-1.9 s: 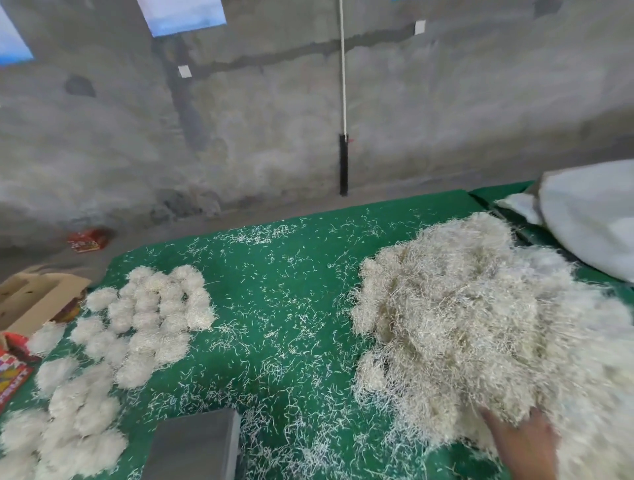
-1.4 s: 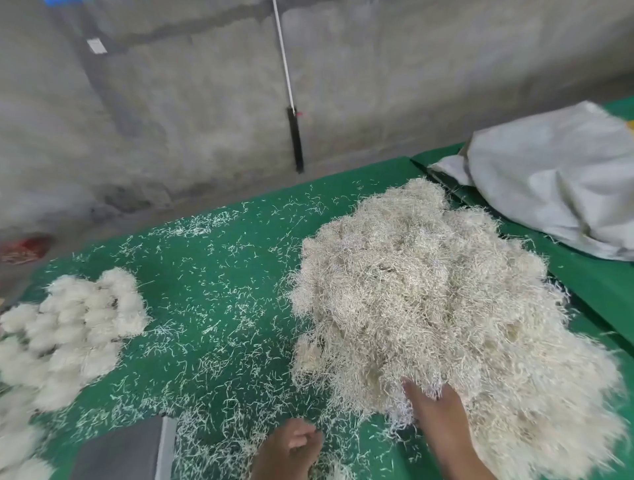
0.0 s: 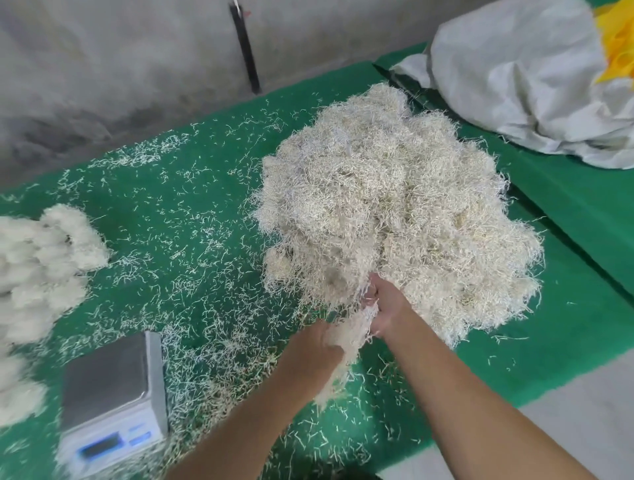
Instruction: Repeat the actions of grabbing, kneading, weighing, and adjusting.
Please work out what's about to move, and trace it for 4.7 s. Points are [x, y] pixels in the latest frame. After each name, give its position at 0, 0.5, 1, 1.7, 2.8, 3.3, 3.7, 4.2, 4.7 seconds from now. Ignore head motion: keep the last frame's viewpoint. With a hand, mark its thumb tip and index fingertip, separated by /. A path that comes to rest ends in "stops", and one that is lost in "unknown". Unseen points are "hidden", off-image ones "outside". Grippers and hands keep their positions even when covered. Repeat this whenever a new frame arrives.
ball of white shredded paper: [345, 346] [190, 382] [210, 406] [131, 441] [79, 442] [109, 463] outside [158, 442] [117, 435]
small tuft of white shredded paper: [310, 364] [310, 364] [310, 364] [310, 364] [310, 364] [310, 364] [294, 360] hidden hidden
left hand: [334, 351]/[331, 322] [180, 393]/[173, 381] [176, 398]/[194, 370] [117, 382]/[115, 426] [82, 375]/[150, 383] [111, 403]/[123, 393] [134, 432]/[143, 433] [160, 404]/[162, 410] [116, 418]/[137, 412]
right hand: [358, 274]/[351, 286] [377, 288]/[379, 301] [293, 324]/[324, 285] [142, 387]/[123, 398] [90, 377]/[73, 357] [214, 397]/[245, 380] [286, 381]/[293, 375] [205, 421]/[185, 409] [125, 406]/[80, 429]

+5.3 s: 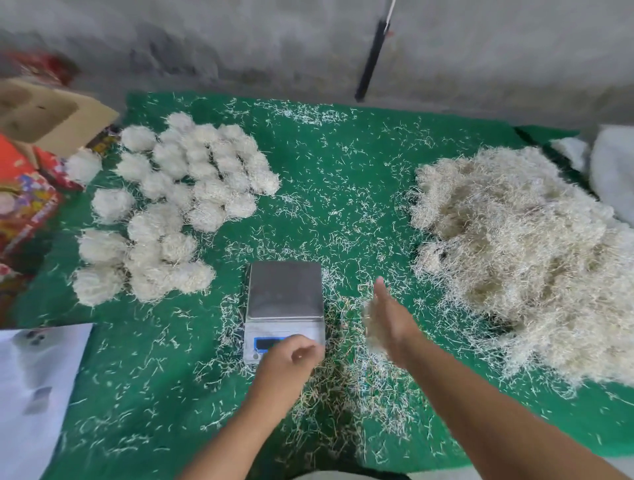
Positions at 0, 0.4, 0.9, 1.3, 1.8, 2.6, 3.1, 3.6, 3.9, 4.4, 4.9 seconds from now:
ball of white shredded paper: [374, 325] [290, 274] [281, 288] [284, 289] [284, 289] [284, 289] [298, 294] [304, 311] [298, 306] [339, 304] [437, 336]
left hand: [323, 347]/[326, 349] [187, 417]/[181, 430] [185, 432]/[177, 433] [193, 422]/[188, 427] [183, 429]/[182, 431] [266, 332]/[236, 292] [308, 305]/[308, 278] [312, 309]/[311, 319] [295, 295]/[312, 272] [359, 310]/[338, 286] [448, 315]/[450, 282]
right hand: [373, 282]/[365, 301] [299, 295]/[302, 267] [299, 289]/[294, 257] [322, 292]/[312, 273] [324, 298]/[320, 284] [332, 344]/[330, 322] [367, 429]/[372, 402] [353, 309]/[346, 303] [334, 261]/[289, 272] [360, 274]/[310, 289] [397, 290]/[404, 299]

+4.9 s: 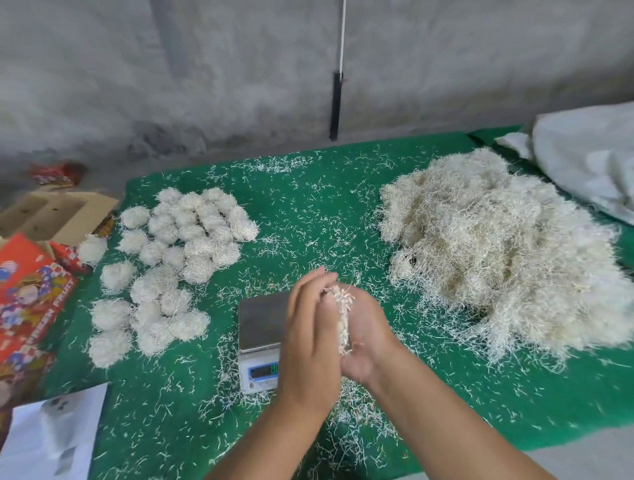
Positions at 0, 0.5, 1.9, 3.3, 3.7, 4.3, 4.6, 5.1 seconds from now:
ball of white shredded paper: [339, 317] [301, 335] [260, 314] [262, 316] [262, 316] hidden hidden hidden
left hand: [330, 297]/[341, 275] [290, 290]/[314, 292] [258, 322]/[242, 312] [203, 436]/[209, 431] unknown
right hand: [308, 289]/[310, 294] [294, 298]/[286, 275] [317, 355]/[321, 352] [348, 388]/[344, 391] unknown

